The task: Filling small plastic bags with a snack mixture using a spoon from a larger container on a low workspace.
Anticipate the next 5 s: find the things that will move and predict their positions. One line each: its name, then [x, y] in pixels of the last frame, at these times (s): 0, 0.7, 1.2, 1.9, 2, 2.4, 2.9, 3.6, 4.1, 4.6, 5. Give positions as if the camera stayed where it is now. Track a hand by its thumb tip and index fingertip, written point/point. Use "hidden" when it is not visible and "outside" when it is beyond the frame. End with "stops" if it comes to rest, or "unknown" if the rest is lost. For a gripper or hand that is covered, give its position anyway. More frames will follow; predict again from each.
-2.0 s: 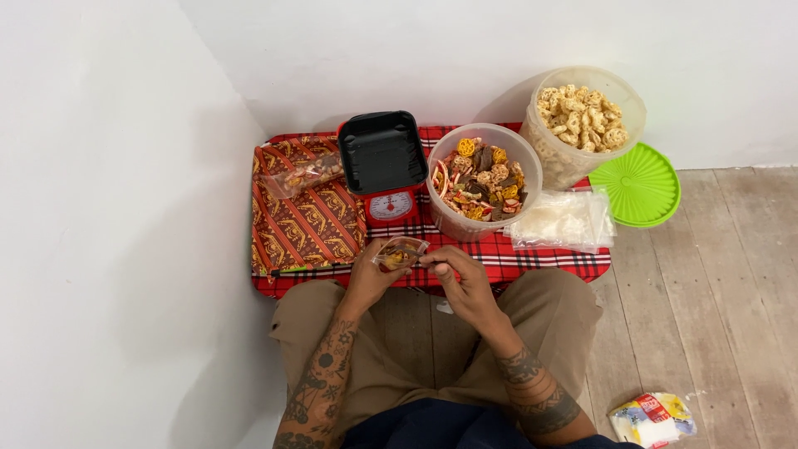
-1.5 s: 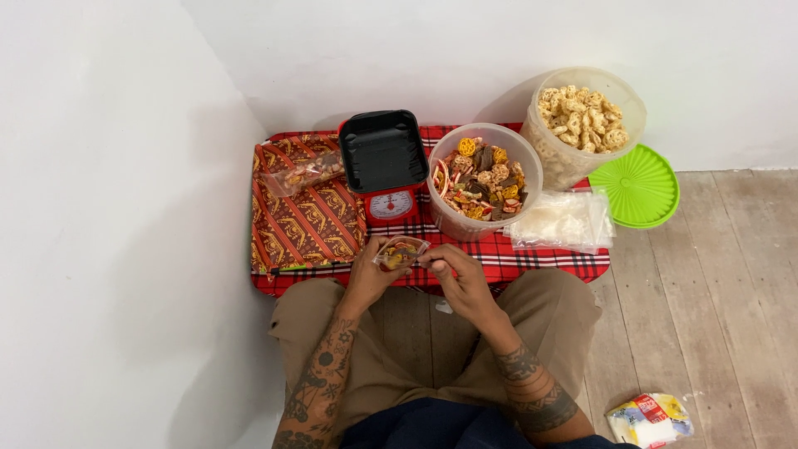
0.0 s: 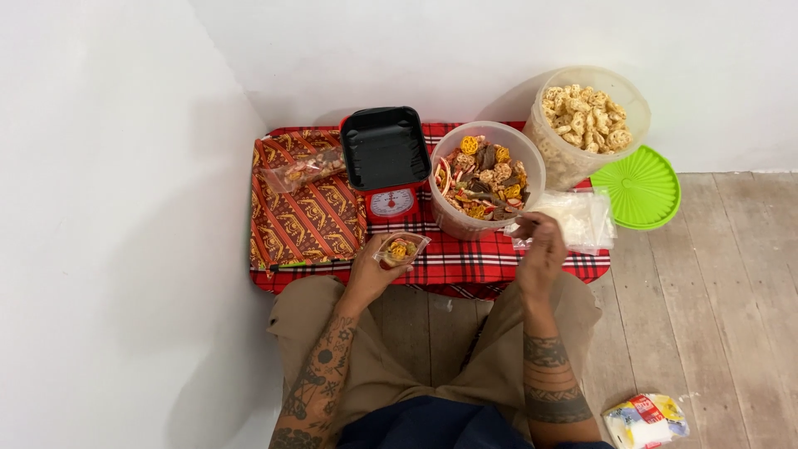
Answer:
clear plastic bag of snack mix: [399, 251] [397, 251] [381, 184] [378, 127] [376, 127] [376, 129] stops
left hand: [412, 269]/[397, 239] [423, 268]/[412, 234] [398, 199]/[367, 170] [375, 138]/[346, 122] [378, 142]/[352, 121] [379, 148]/[359, 136] [325, 202]/[321, 198] [361, 221]/[360, 216] [367, 224]/[369, 221] stops
right hand: [553, 223]/[523, 215] [499, 254]/[500, 249] [396, 213]/[403, 200] [393, 149]/[404, 128] [393, 150]/[403, 128] [393, 152]/[396, 138] [401, 146]/[403, 137] [460, 258]/[455, 250] [453, 253]/[448, 248] stops

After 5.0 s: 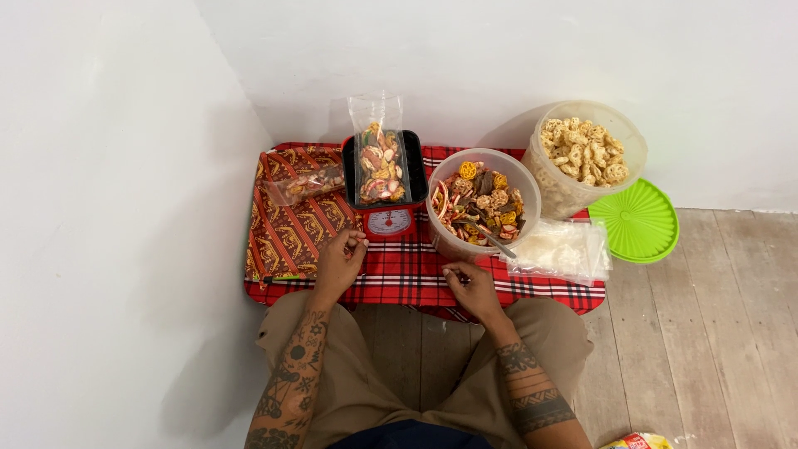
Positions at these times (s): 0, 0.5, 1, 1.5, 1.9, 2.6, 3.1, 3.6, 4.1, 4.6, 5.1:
clear plastic bag of snack mix: [379, 153] [379, 153] [379, 153] [379, 153] [379, 153] [377, 150] [358, 209] [403, 262] [408, 267] [400, 262] [399, 268]
left hand: [365, 245]/[366, 240] [364, 245]/[365, 241] [365, 246]/[366, 241] [364, 246]/[364, 241] [342, 215]/[345, 211] [379, 170]/[352, 167] [382, 243]/[346, 203] [399, 286]/[397, 249] stops
right hand: [447, 274]/[443, 270] [447, 273]/[444, 269] [448, 273]/[445, 269] [449, 274]/[445, 270] [409, 282]/[406, 275] [388, 199]/[402, 172] [399, 237]/[390, 215] [428, 280]/[422, 266] [429, 280]/[424, 269] [458, 274]/[462, 270] [486, 248]/[486, 238]

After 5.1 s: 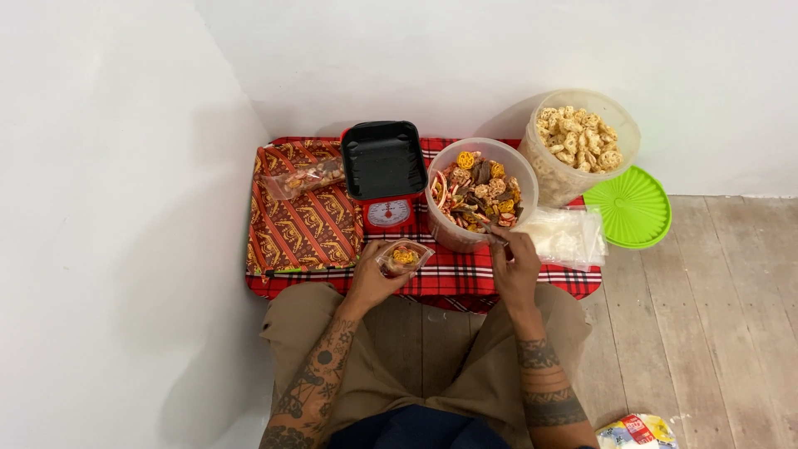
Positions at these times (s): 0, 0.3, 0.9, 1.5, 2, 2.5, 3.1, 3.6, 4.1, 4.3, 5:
metal spoon: [491, 231] [482, 211] [497, 204] [502, 204] [464, 225] [431, 248] [420, 256] [414, 262] [413, 267] [416, 262] [408, 269]
right hand: [490, 234]/[491, 224] [492, 213]/[491, 205] [530, 206]/[522, 196] [536, 208]/[528, 199] [496, 223]/[488, 221] [444, 254]/[433, 247] [446, 256]/[427, 256] [436, 264]/[415, 266] [426, 266]/[410, 271] [441, 265]/[422, 264] [422, 276]/[409, 271]

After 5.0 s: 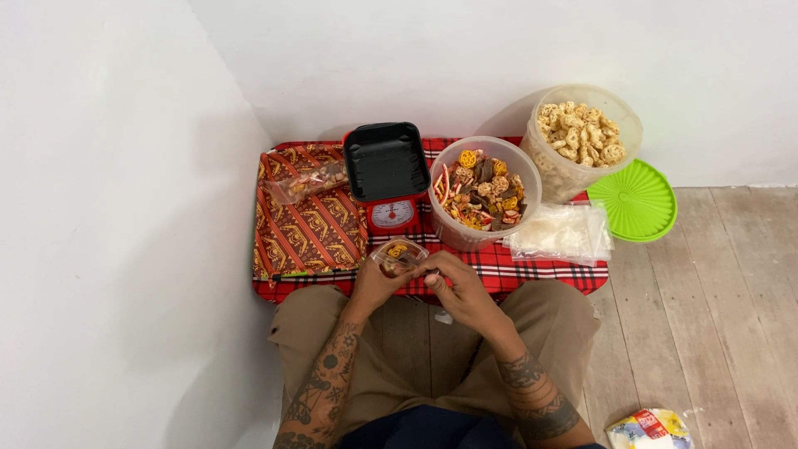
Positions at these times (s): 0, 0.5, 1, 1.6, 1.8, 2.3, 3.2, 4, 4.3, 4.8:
clear plastic bag of snack mix: [399, 258] [407, 258] [404, 258] [404, 258] [403, 259] [404, 259] [404, 259] [405, 251] [383, 168] [387, 137]
metal spoon: [414, 269] [423, 271] [419, 268] [416, 264] [413, 263] [415, 265] [482, 226] [500, 230] stops
left hand: [419, 275]/[409, 245] [415, 274]/[408, 242] [410, 270]/[403, 240] [411, 270]/[404, 242] [409, 273]/[405, 243] [410, 272]/[405, 242] [414, 271]/[406, 240] [422, 264]/[409, 232] [402, 188]/[373, 158] [414, 168]/[362, 133]
right hand: [428, 276]/[415, 272] [446, 270]/[424, 267] [438, 273]/[418, 269] [438, 273]/[417, 269] [436, 271]/[415, 269] [439, 270]/[419, 269] [505, 230]/[488, 226] [415, 270]/[435, 237] [393, 193]/[409, 166] [405, 171]/[415, 137]

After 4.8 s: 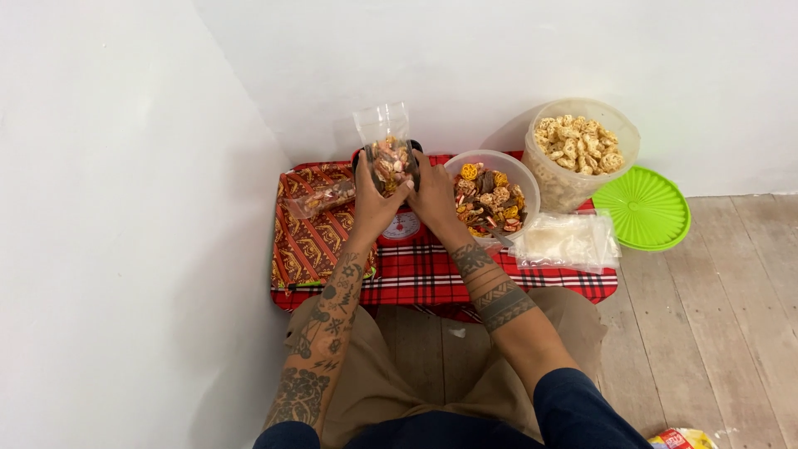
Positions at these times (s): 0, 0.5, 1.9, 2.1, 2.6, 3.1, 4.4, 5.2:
left hand: [412, 178]/[364, 149] [409, 176]/[369, 158] [389, 261]/[392, 252] stops
right hand: [406, 183]/[414, 151] [402, 186]/[409, 160] [461, 264]/[456, 263] stops

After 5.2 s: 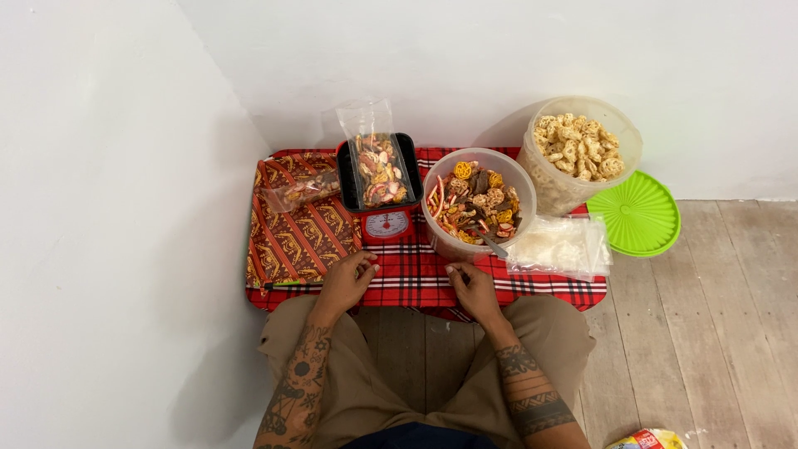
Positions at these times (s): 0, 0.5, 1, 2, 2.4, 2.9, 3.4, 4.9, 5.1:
clear plastic bag of snack mix: [375, 160] [375, 160] [375, 160] [378, 166] [398, 276] [405, 271] [406, 270] [400, 269] [399, 267]
left hand: [372, 268]/[375, 259] [366, 265]/[375, 255] [352, 217]/[353, 206] [376, 214]/[346, 187] [402, 293]/[387, 258] [405, 290]/[398, 258] [407, 289]/[398, 257] [406, 285]/[393, 256] [406, 285]/[391, 256]
right hand: [452, 269]/[447, 271] [433, 292]/[432, 298] [398, 230]/[402, 230] [398, 206]/[415, 166] [421, 292]/[418, 272] [427, 280]/[423, 266] [429, 279]/[423, 268] [494, 266]/[534, 253] [486, 258]/[488, 259]

